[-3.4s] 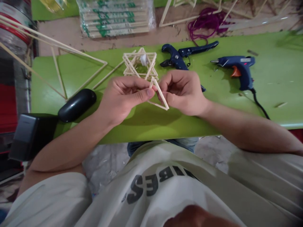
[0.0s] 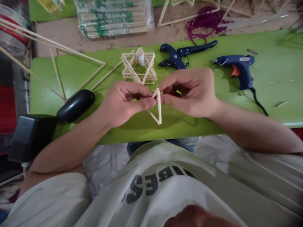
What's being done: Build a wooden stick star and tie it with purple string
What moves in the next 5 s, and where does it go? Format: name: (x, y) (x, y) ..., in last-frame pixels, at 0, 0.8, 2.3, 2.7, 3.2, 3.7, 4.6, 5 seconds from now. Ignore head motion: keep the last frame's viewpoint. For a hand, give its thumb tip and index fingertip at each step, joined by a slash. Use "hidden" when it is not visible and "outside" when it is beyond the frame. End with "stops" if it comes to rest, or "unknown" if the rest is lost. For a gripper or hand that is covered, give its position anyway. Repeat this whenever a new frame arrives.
small wooden stick triangle: (156, 107) (154, 108) (166, 74) (175, 66) (183, 54) (171, 64) (234, 9) (230, 12)
left hand: (158, 111)/(156, 100) (157, 106)/(157, 100) (145, 77)/(144, 81) (119, 54)/(112, 65) (122, 62)/(118, 58) (163, 104)/(161, 79) (112, 67)/(139, 79) (155, 102)/(163, 89)
right hand: (154, 107)/(160, 99) (197, 54)/(206, 73) (164, 75)/(173, 90) (174, 68)/(179, 83) (179, 54)/(182, 73) (167, 62)/(169, 83) outside/(235, 6) (233, 9)/(224, 26)

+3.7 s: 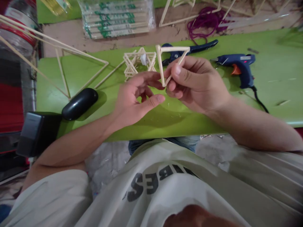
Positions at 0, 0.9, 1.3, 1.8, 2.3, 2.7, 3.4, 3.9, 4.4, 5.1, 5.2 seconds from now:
small wooden stick triangle: (170, 62) (230, 9) (226, 11) (170, 67) (170, 65) (191, 47) (165, 63) (164, 66) (163, 66) (240, 19) (252, 12)
left hand: (164, 101)/(162, 77) (116, 65)/(140, 77) (156, 99)/(164, 87) (164, 99)/(164, 84) (155, 87)/(156, 91) (128, 69)/(137, 77) (161, 98)/(165, 90) (167, 96)/(163, 100) (164, 92)/(164, 88) (152, 102)/(148, 100) (151, 112)/(160, 98)
right hand: (167, 59)/(169, 80) outside/(232, 6) (227, 9)/(221, 25) (165, 70)/(163, 84) (168, 65)/(163, 82) (202, 31)/(190, 55) (163, 59)/(161, 76) (168, 61)/(157, 75) (166, 65)/(157, 84) unknown

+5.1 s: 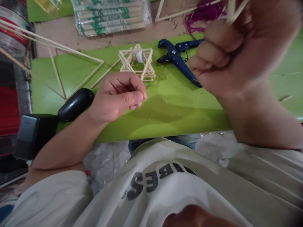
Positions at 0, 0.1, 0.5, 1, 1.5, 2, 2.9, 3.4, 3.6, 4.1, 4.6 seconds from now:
small wooden stick triangle: (241, 9) (253, 1) (222, 7) (202, 24) (158, 76) (147, 83) (136, 61) (137, 62) (137, 62) (136, 60) (124, 54)
left hand: (148, 102)/(145, 100) (148, 112)/(156, 97) (148, 98)/(161, 96) (140, 83)/(133, 61) (146, 90)/(144, 61) (144, 76)/(143, 79) (138, 51)/(129, 58) (138, 52)/(130, 60) (141, 50)/(131, 61) (135, 47)/(131, 60) (121, 42)/(122, 56)

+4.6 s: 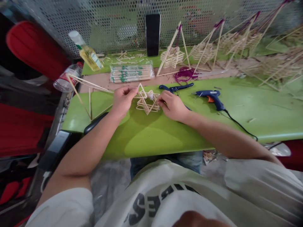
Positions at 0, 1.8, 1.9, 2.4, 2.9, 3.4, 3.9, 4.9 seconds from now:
small wooden stick triangle: (140, 93) (137, 126) (135, 126) (136, 123) stops
layered wooden stick star: (148, 102) (148, 102) (148, 102) (152, 100) (151, 103) (159, 98) (158, 93) (152, 85)
left hand: (139, 87)/(138, 93) (141, 122)/(136, 123) (140, 121)/(136, 123) (144, 110)/(138, 110) (147, 102)/(141, 95) (150, 105)/(142, 97) (145, 102)/(140, 95) (138, 95)/(133, 88)

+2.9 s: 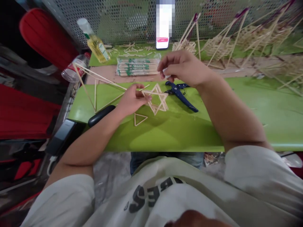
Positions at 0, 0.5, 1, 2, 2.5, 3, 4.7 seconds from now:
layered wooden stick star: (156, 99) (165, 93) (166, 88) (160, 79) (138, 58) (122, 48) (158, 88)
left hand: (152, 98)/(146, 90) (155, 100)/(147, 92) (150, 97)/(146, 90) (143, 89)/(139, 82) (126, 75)/(124, 72) (107, 64)/(119, 67) (146, 83)/(143, 88)
right hand: (159, 73)/(160, 72) (162, 71)/(166, 71) (171, 86)/(161, 80) (161, 70)/(165, 66) (145, 110)/(141, 106) (146, 102)/(142, 111) unknown

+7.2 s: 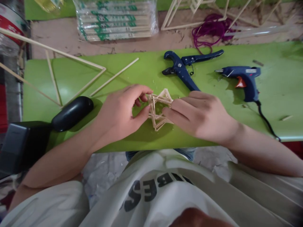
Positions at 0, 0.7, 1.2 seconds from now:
left hand: (147, 107)/(152, 95) (149, 107)/(155, 91) (155, 118)/(155, 97)
right hand: (168, 112)/(172, 116) (170, 111)/(168, 112) (178, 102)/(175, 104)

